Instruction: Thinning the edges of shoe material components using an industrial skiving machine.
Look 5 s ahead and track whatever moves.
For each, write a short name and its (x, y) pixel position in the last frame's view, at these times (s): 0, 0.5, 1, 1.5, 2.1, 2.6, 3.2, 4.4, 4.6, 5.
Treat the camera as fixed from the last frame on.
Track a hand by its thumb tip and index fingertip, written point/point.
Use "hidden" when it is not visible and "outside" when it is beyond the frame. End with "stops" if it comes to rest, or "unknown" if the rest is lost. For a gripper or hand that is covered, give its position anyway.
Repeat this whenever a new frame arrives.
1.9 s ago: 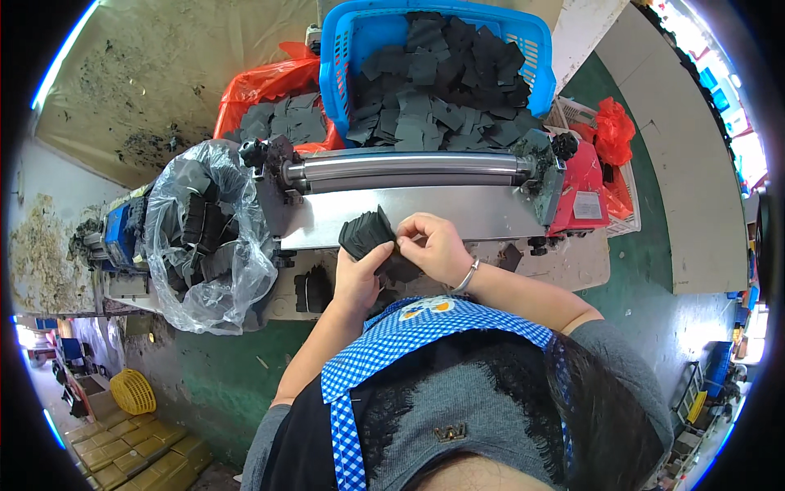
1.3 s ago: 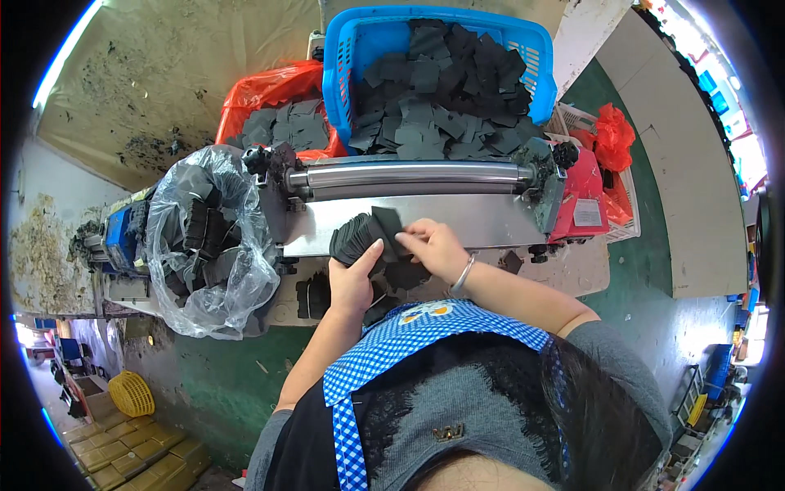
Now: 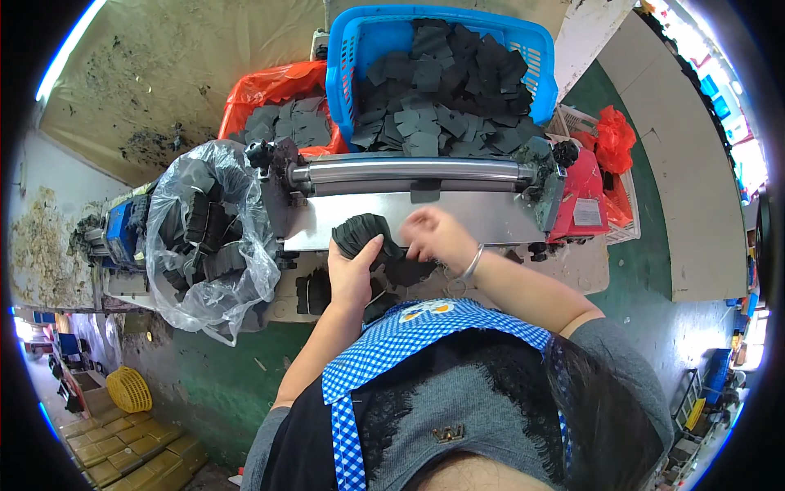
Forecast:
stack of black shoe material pieces: (363, 234) (350, 233) (349, 227) (360, 230) (353, 235) (359, 234) (358, 232) (359, 231) (355, 230) (352, 229)
left hand: (380, 239)/(364, 227) (371, 232)/(364, 223) (368, 225)/(365, 220) (386, 235)/(378, 224) (367, 234)/(368, 223) (374, 236)/(376, 227) (372, 234)/(372, 224) (370, 229)/(369, 220) (371, 229)/(370, 220) (365, 226)/(367, 218)
right hand: (413, 226)/(415, 227) (413, 222)/(413, 234) (433, 199)/(430, 209) (400, 238)/(397, 236) (408, 223)/(408, 234) (393, 245)/(395, 242) (435, 201)/(430, 210) (423, 201)/(422, 214) (413, 214)/(417, 224) (421, 206)/(423, 218)

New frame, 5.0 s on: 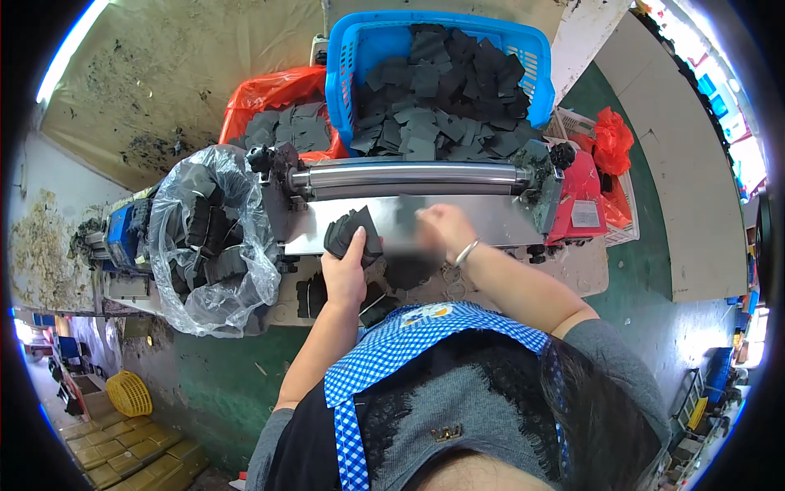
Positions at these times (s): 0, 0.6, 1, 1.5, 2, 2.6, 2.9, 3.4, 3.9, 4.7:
left hand: (363, 230)/(365, 222) (363, 228)/(372, 226) (363, 232)/(369, 228) (376, 237)/(374, 230) (376, 242)/(372, 234) (368, 243)/(360, 232) (377, 245)/(369, 234) stops
right hand: (419, 210)/(421, 222) (430, 199)/(429, 208) (421, 209)/(420, 217) (388, 248)/(396, 237) (391, 242)/(395, 238) (429, 210)/(426, 216) (386, 254)/(387, 242) (396, 237)/(397, 240) (388, 251)/(391, 241) (419, 215)/(414, 221)

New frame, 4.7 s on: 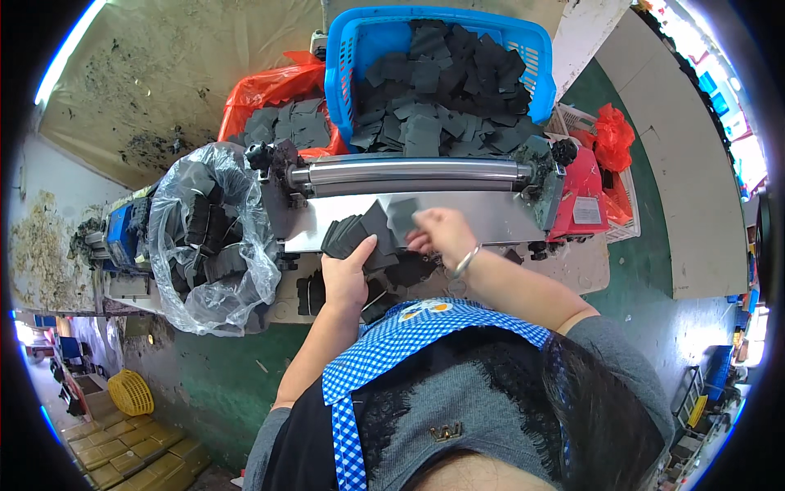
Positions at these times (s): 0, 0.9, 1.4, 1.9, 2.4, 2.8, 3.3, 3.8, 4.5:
right hand: (420, 211)/(415, 218) (387, 256)/(391, 232) (430, 195)/(425, 206) (387, 255)/(386, 232) (414, 220)/(411, 221) (403, 231)/(400, 237) (413, 224)/(407, 230) (438, 205)/(433, 213) (392, 253)/(392, 232)

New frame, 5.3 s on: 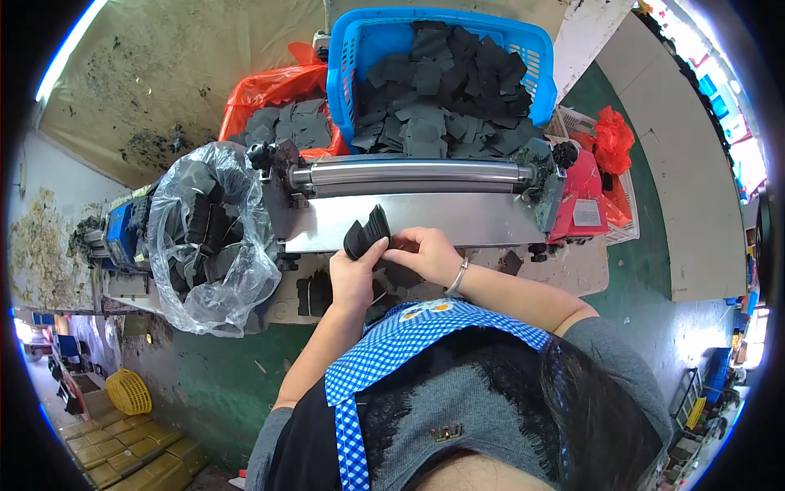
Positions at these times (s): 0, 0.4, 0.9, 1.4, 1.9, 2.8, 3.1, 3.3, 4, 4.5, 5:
right hand: (392, 249)/(393, 244) (411, 223)/(408, 226) (411, 221)/(408, 223) (399, 221)/(401, 210) (437, 197)/(431, 203) (398, 245)/(398, 240) (400, 247)/(400, 245) (414, 224)/(411, 230) (406, 232)/(404, 226) (441, 202)/(436, 208) (431, 202)/(425, 211)

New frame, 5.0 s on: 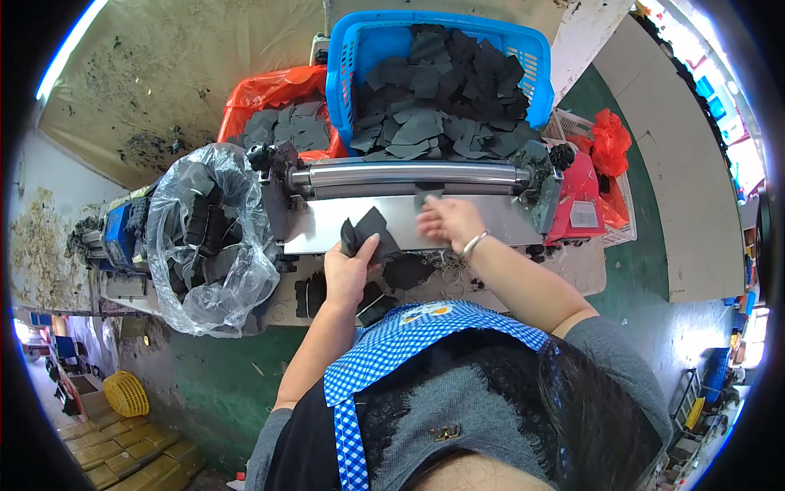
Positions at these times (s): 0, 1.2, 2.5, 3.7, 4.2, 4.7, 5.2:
stack of black shoe material pieces: (367, 233) (352, 237) (379, 230) (397, 235) hidden hidden hidden
heap of loose black material pieces: (443, 102) (443, 102) (443, 102) (443, 102) (438, 96) (433, 99) (427, 94)
left hand: (378, 236)/(376, 238) (361, 232)/(370, 237) (378, 236)/(379, 240) (385, 234)/(381, 242) (350, 262)/(345, 271) (323, 323)/(322, 331) (330, 336)/(329, 344)
right hand: (427, 204)/(421, 214) (434, 198)/(432, 209) (416, 218)/(414, 223) (413, 227)/(412, 239) (420, 123)/(442, 130) (422, 108)/(437, 111) (433, 147)/(369, 137)

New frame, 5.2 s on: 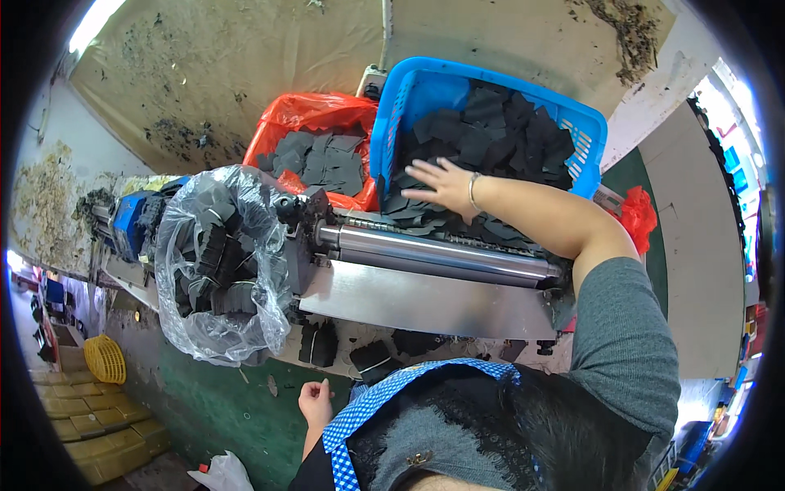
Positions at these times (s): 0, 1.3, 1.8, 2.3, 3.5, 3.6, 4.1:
stack of black shoe material pieces: (417, 341) (417, 341) (417, 341) (427, 341) (393, 325) (391, 324) (377, 322)
left hand: (327, 380)/(325, 387) (344, 384)/(340, 389) (389, 354)/(377, 335) (421, 354)/(410, 318) (397, 317)/(405, 298) (397, 316)/(405, 297) (376, 315)/(381, 298)
right hand: (470, 218)/(407, 196) (452, 151)/(460, 159) (454, 374)/(457, 368) (452, 359)/(455, 356) (406, 337)/(415, 304) (409, 325)/(416, 300) (427, 295)/(427, 306)

